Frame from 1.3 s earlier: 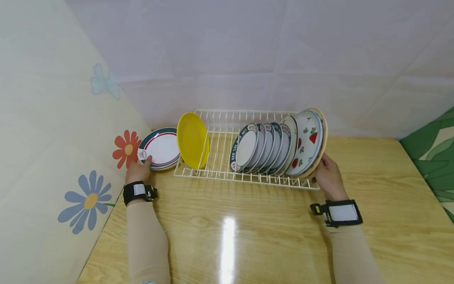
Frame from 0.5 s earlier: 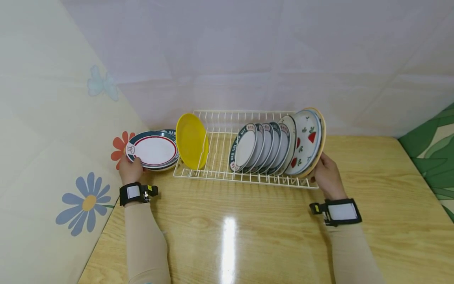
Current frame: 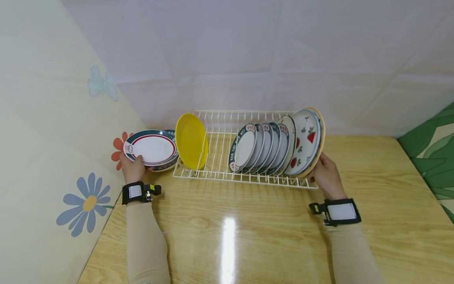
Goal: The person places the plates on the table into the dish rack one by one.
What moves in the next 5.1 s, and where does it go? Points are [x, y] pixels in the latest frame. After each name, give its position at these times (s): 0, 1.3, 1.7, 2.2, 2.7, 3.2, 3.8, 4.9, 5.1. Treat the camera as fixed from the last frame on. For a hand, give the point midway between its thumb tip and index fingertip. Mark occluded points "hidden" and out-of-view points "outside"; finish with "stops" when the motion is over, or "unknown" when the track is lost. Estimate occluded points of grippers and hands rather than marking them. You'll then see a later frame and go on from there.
white plate with teal rim and red ring: [150, 148] [181, 123] [195, 134] [203, 141] [204, 141] [205, 141] [208, 141] [203, 143] [203, 143]
white plate with lettered teal rim: [166, 164] [166, 164] [166, 164] [166, 164] [166, 164] [166, 164] [166, 164] [160, 151] [160, 151]
left hand: [141, 151] [170, 124] [188, 128] [198, 133] [201, 135] [205, 136] [205, 132] [153, 162] [154, 164]

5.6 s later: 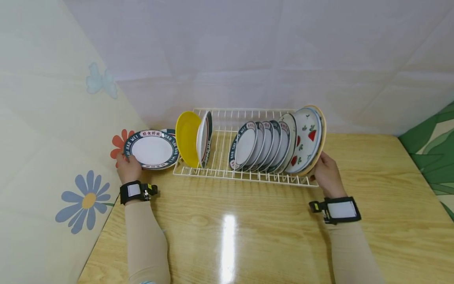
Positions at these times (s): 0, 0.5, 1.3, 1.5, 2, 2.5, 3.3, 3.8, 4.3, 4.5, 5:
white plate with lettered teal rim: [152, 149] [148, 146] [139, 112] [159, 111] [200, 124] [201, 133] [206, 139] stops
left hand: [136, 152] [134, 149] [128, 126] [146, 123] [189, 125] [198, 129] [204, 135] [199, 130] [169, 126] [152, 131] [148, 157]

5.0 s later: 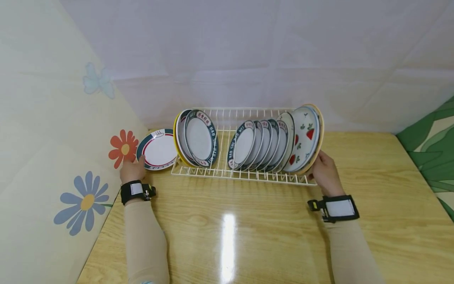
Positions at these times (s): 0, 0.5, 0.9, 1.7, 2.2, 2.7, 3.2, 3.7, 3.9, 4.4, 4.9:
white plate with teal rim and red ring: [159, 149] [158, 150] [154, 149] [145, 136] [132, 118] [161, 111] [201, 128] [208, 136] [209, 137] [210, 140] [205, 139]
left hand: [146, 158] [149, 158] [142, 154] [134, 142] [121, 131] [144, 122] [192, 125] [204, 130] [206, 131] [207, 133] [198, 132]

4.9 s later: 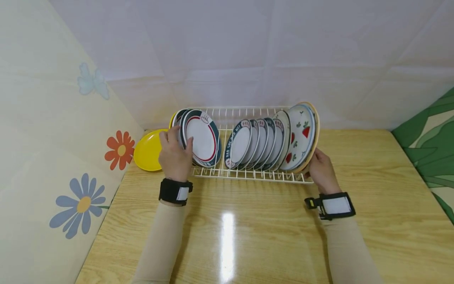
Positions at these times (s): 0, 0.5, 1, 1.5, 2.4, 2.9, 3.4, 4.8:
yellow plate: [152, 150] [152, 150] [152, 150] [152, 150] [153, 150] [152, 149] [141, 133] [203, 126]
left hand: [194, 132] [194, 131] [195, 130] [147, 137] [145, 161] [144, 152] [131, 142] [199, 128]

